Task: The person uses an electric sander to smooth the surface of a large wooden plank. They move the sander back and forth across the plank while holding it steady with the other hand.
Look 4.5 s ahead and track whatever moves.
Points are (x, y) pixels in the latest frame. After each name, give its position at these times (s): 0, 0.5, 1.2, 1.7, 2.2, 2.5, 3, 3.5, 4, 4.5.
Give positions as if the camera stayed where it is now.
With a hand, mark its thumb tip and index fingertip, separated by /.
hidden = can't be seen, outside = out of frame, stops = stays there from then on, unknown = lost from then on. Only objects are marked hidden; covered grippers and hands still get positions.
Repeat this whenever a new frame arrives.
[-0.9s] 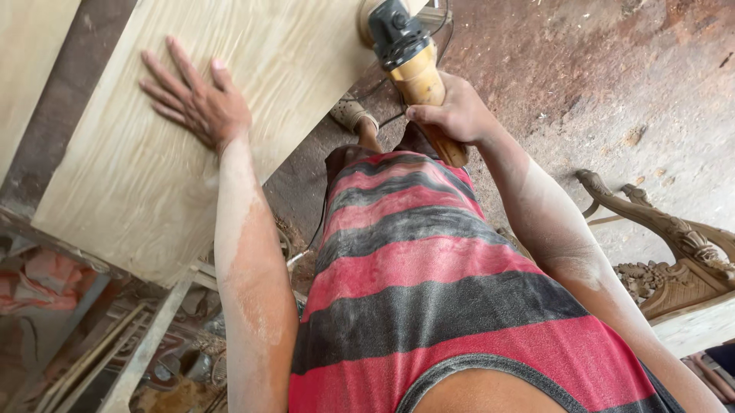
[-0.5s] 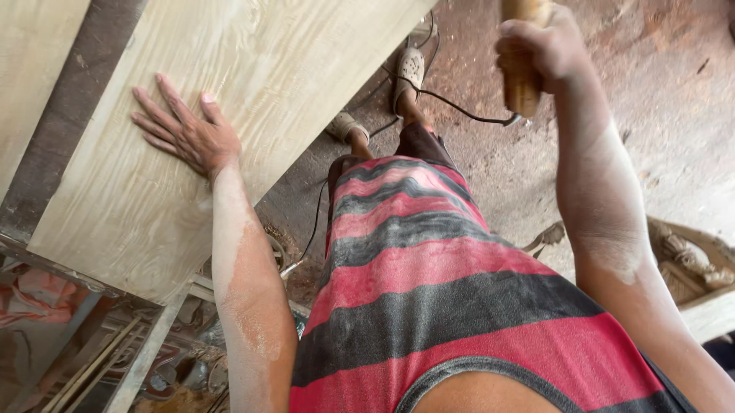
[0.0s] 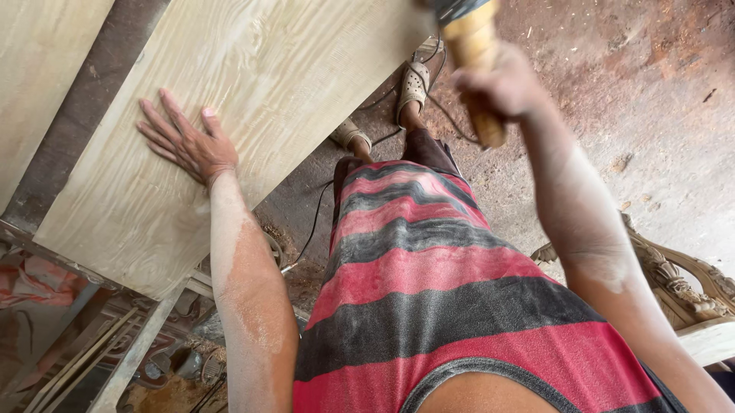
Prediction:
yellow and black corded sander: (473, 48) outside (437, 18) outside (340, 121) (384, 56) (342, 84) outside (401, 20) outside
left hand: (204, 106)/(157, 89) (206, 108)/(159, 94) (209, 106)/(163, 94) (215, 108)/(173, 99) (210, 109)/(178, 99) (208, 100)/(168, 101) (213, 95)/(162, 94) (217, 99)/(168, 97) (220, 99)/(172, 95) (224, 103)/(177, 101)
right hand: (457, 78)/(461, 68) (509, 5)/(511, 1) (433, 51)/(439, 39) outside (340, 150)/(346, 133) (376, 78)/(384, 77) (340, 111)/(351, 102) outside (400, 50)/(406, 46) outside

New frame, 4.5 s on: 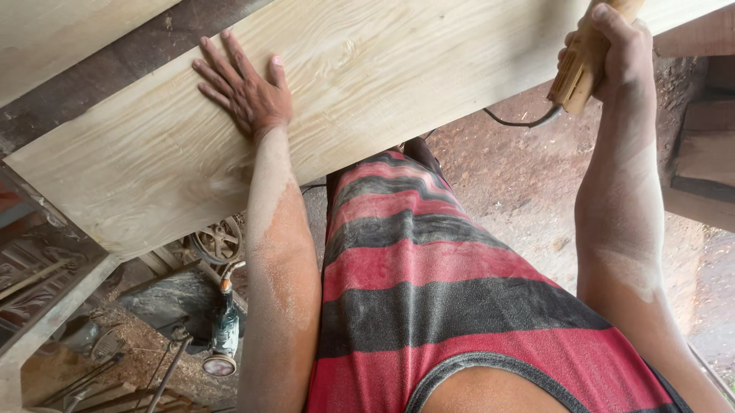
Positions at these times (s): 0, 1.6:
yellow and black corded sander: (605, 21) (638, 6)
right hand: (598, 21)/(586, 28) (626, 8)/(618, 16)

